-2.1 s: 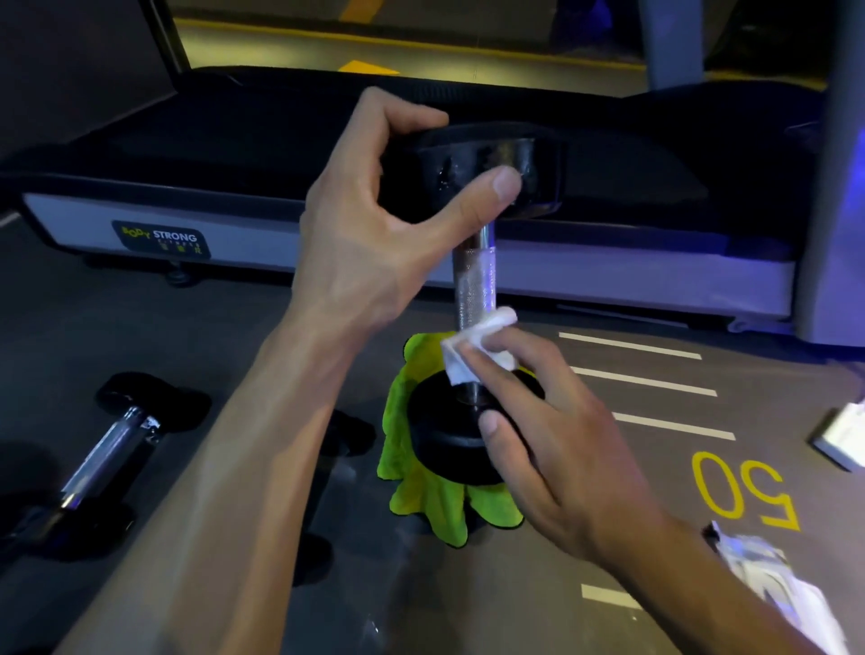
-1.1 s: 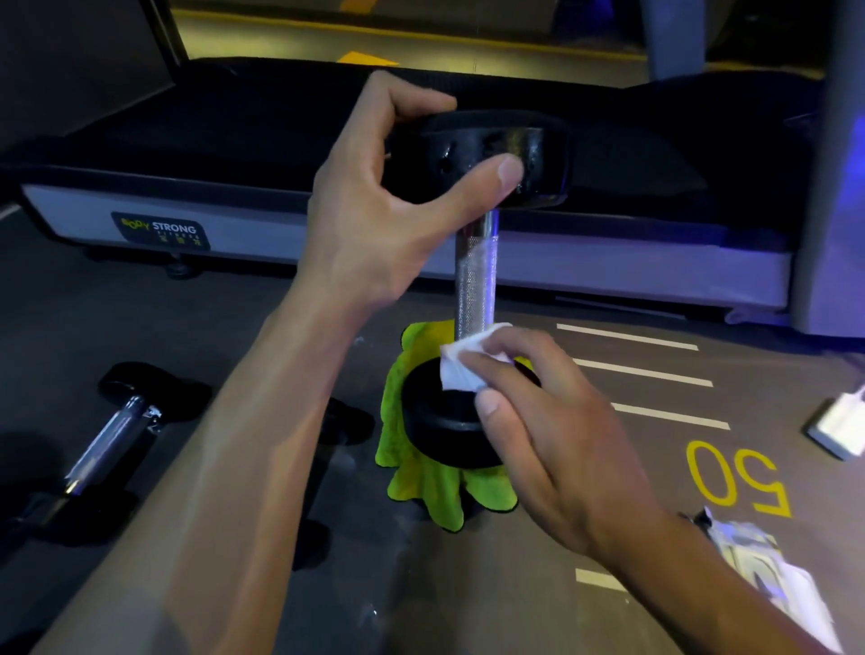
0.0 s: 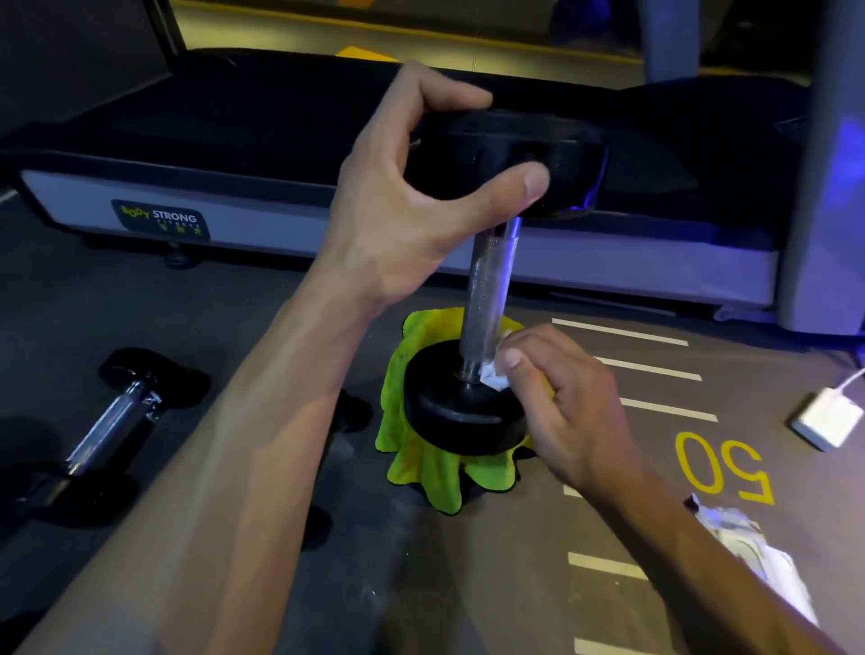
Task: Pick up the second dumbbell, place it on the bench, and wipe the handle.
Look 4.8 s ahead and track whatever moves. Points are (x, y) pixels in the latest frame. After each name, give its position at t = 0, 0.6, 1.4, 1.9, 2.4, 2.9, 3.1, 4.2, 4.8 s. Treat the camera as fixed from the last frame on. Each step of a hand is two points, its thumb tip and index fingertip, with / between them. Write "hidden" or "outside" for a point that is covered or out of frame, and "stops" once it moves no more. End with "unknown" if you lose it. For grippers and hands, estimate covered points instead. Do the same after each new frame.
black dumbbell with chrome handle: (489, 281) (484, 273) (484, 266) (484, 260) (491, 236) (492, 253) (491, 250) (474, 264) (475, 265)
white wet wipe: (493, 374) (488, 369) (485, 339) (519, 208) (487, 267) (485, 253) (487, 261) (474, 351) (473, 284)
left hand: (532, 177)/(475, 124) (511, 163)/(465, 115) (510, 147)/(464, 105) (514, 146)/(472, 104) (515, 145)/(469, 105) (518, 147)/(472, 106) (521, 146)/(471, 106) (536, 138)/(445, 101) (525, 149)/(451, 103)
right hand: (517, 345)/(503, 374) (505, 386)/(481, 374) (469, 405)/(480, 336) (457, 302)/(495, 222) (458, 344)/(469, 284) (461, 314)/(472, 275) (464, 336)/(466, 292) (502, 389)/(471, 358) (510, 313)/(482, 275)

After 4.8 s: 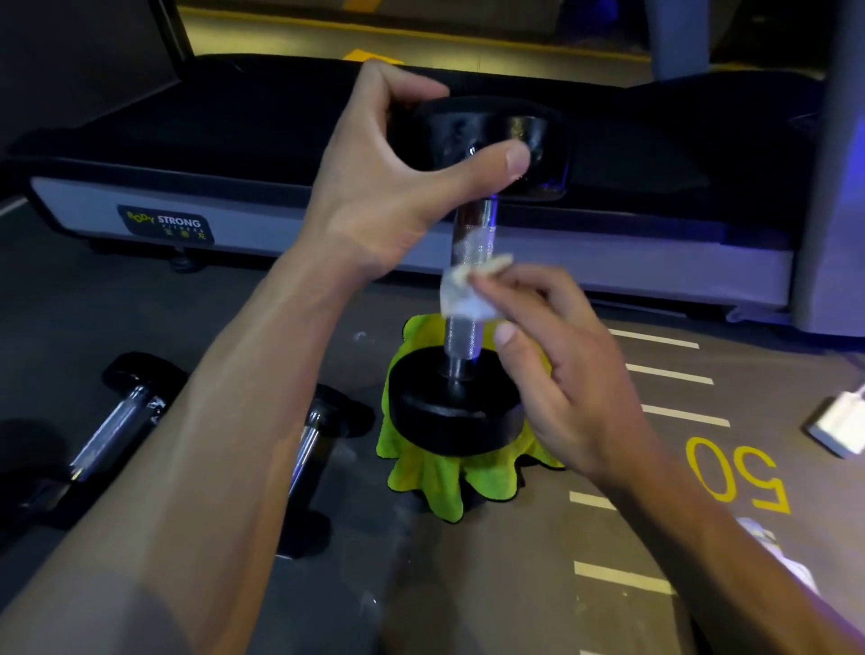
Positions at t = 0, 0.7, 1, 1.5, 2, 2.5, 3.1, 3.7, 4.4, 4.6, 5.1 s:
black dumbbell with chrome handle: (470, 270) (471, 279) (468, 281) (463, 283) (457, 291) (457, 288) (433, 283) (439, 282) (448, 282) (445, 292) (445, 291)
white wet wipe: (469, 289) (453, 378) (448, 375) (478, 382) (469, 271) (468, 272) (461, 289) (453, 364) (451, 281) (447, 273) (460, 259)
left hand: (520, 149)/(444, 102) (526, 157)/(436, 107) (521, 164)/(434, 110) (494, 172)/(421, 111) (483, 159)/(416, 112) (479, 169)/(415, 116) (421, 165)/(364, 121) (449, 165)/(378, 117) (456, 161)/(393, 109) (449, 166)/(387, 116) (466, 165)/(394, 113)
right hand: (508, 320)/(479, 280) (476, 382)/(452, 390) (427, 397)/(439, 405) (505, 393)/(471, 379) (452, 353)/(462, 280) (461, 334)/(468, 269) (468, 302)/(442, 304) (441, 405)/(437, 404) (462, 294)/(465, 266) (460, 280)/(465, 267) (460, 260)/(459, 266)

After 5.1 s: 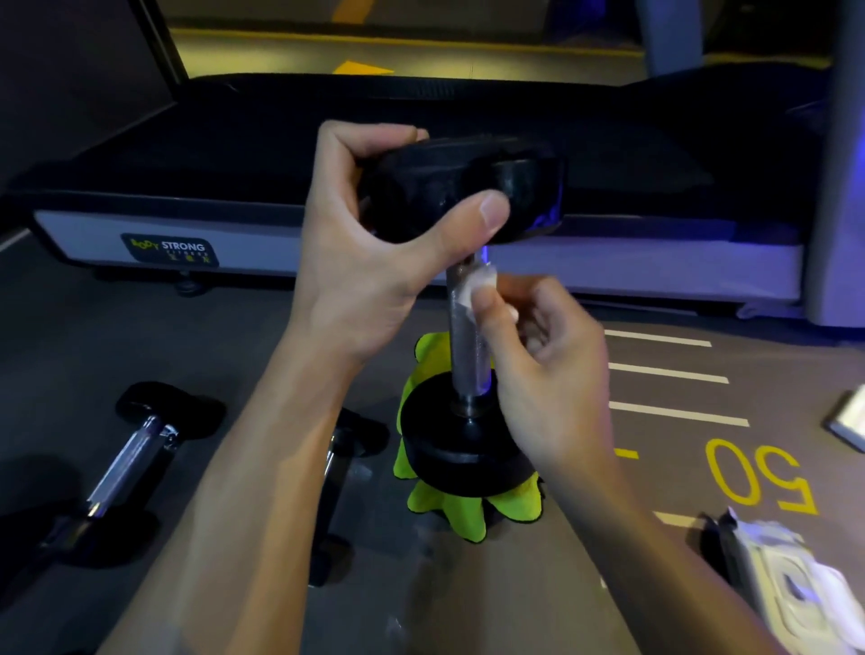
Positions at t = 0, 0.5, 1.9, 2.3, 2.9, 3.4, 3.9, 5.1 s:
black dumbbell with chrome handle: (468, 324) (485, 311) (470, 300) (471, 318) (467, 209) (466, 304) (473, 264) (463, 267)
white wet wipe: (478, 286) (573, 317) (519, 235) (508, 244) (492, 256) (511, 249) (499, 260) (469, 212)
left hand: (486, 199)/(407, 147) (525, 189)/(442, 134) (541, 172)/(455, 125) (539, 168)/(450, 129) (524, 180)/(440, 135) (488, 181)/(403, 138) (533, 136)/(443, 113) (487, 124)/(414, 113)
right hand: (479, 288)/(478, 293) (536, 309)/(566, 319) (486, 228)/(468, 235) (451, 247)/(451, 273) (464, 252)/(460, 242) (465, 231)/(435, 260) (484, 236)/(469, 264) (439, 225)/(446, 225)

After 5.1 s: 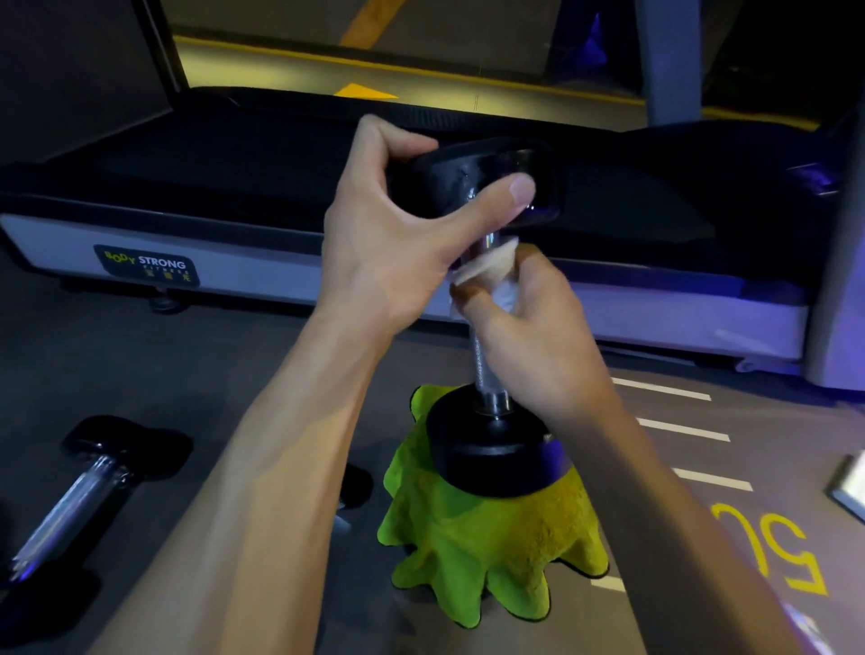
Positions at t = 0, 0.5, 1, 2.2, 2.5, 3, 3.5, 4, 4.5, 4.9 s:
black dumbbell with chrome handle: (484, 338) (483, 333) (485, 337) (498, 334) (504, 316) (506, 326) (503, 329) (514, 338) (523, 340) (531, 346)
white wet wipe: (489, 270) (467, 299) (471, 312) (482, 325) (486, 378) (499, 388) (510, 424) (485, 467) (482, 381) (516, 343)
left hand: (527, 182)/(438, 158) (537, 184)/(441, 158) (551, 190)/(447, 160) (561, 198)/(454, 161) (567, 192)/(458, 158) (570, 192)/(460, 159) (562, 201)/(457, 163) (580, 206)/(470, 161) (606, 207)/(492, 157) (637, 225)/(521, 159)
right hand: (455, 282)/(461, 281) (485, 243)/(465, 263) (480, 263)/(474, 270) (508, 261)/(469, 311) (470, 343)/(478, 370) (490, 382)/(493, 383) (517, 476)/(488, 448) (475, 441)/(461, 487) (518, 291)/(481, 338) (554, 296)/(508, 300)

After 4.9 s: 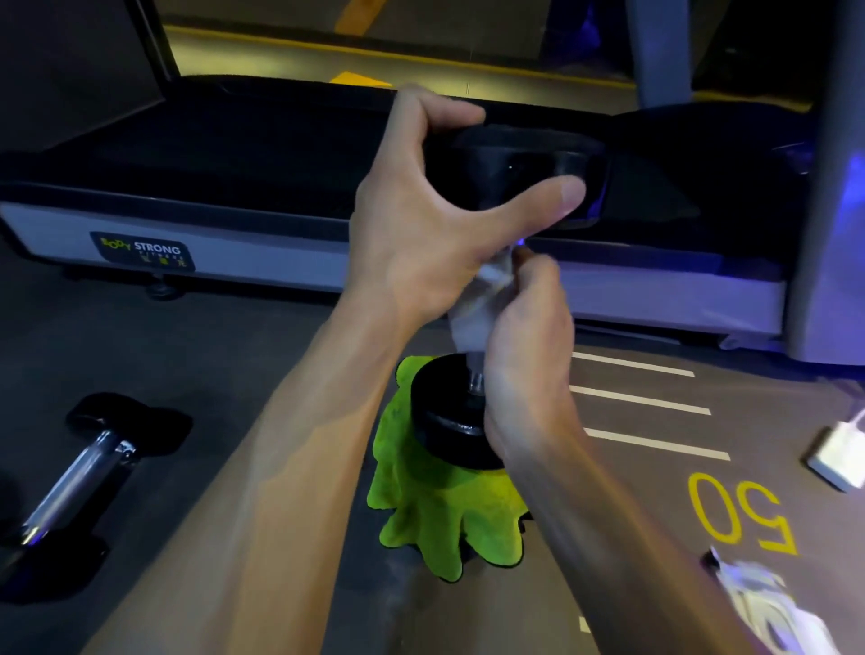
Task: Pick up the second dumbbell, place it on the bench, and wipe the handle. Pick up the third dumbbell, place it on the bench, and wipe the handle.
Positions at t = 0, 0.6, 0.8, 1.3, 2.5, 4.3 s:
black dumbbell with chrome handle: (488, 300) (490, 298) (484, 301) (474, 290) (171, 418) (192, 485)
black dumbbell with chrome handle: (68, 486) (68, 486) (68, 486) (68, 486) (68, 486) (54, 503)
white wet wipe: (480, 303) (488, 286) (507, 256) (474, 354) (348, 527) (234, 478)
left hand: (572, 183)/(475, 127) (558, 181)/(461, 130) (560, 178)/(464, 130) (520, 174)/(429, 130) (189, 401)/(186, 435) (90, 449)/(78, 487)
right hand: (512, 257)/(472, 263) (515, 220)/(458, 274) (509, 237)/(469, 264) (466, 358)/(485, 364) (345, 522)/(355, 489) (247, 456)/(237, 460)

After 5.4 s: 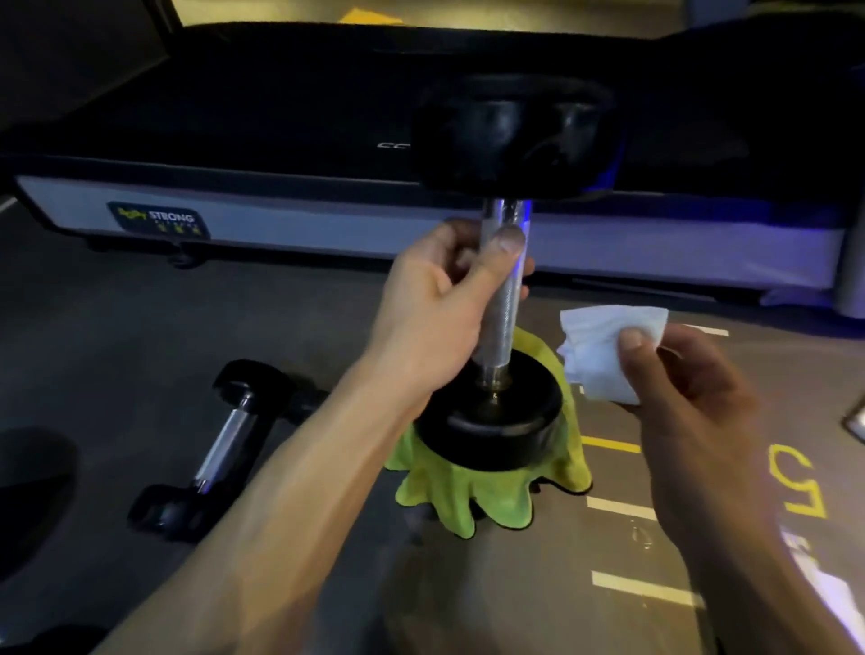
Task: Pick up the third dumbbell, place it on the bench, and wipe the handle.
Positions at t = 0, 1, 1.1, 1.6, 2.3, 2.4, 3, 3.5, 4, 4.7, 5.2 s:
black dumbbell with chrome handle: (500, 290) (497, 313) (487, 317) (475, 327) (480, 304) (483, 284) (483, 305) (495, 306) (497, 292) (507, 271) (525, 280)
white wet wipe: (607, 350) (506, 374) (492, 383) (517, 386) (464, 369) (468, 299) (466, 368) (482, 256) (495, 244) (493, 287) (493, 352)
left hand: (507, 242)/(510, 249) (515, 182)/(479, 95) (512, 181)/(471, 93) (512, 182)/(475, 96) (519, 167)/(483, 88) (521, 162)/(485, 86) (518, 159)/(483, 87) (468, 79)/(500, 80) (472, 68)/(500, 72) (470, 70)/(498, 72) (546, 96)/(509, 71)
right hand: (629, 330)/(614, 326) (520, 402)/(494, 399) (498, 399)/(469, 400) (513, 370)/(497, 375) (452, 357)/(454, 363) (474, 300)/(468, 295) (486, 376)/(458, 366) (509, 267)/(497, 243) (486, 322)/(489, 257) (483, 366)/(479, 298) (490, 435)/(479, 370)

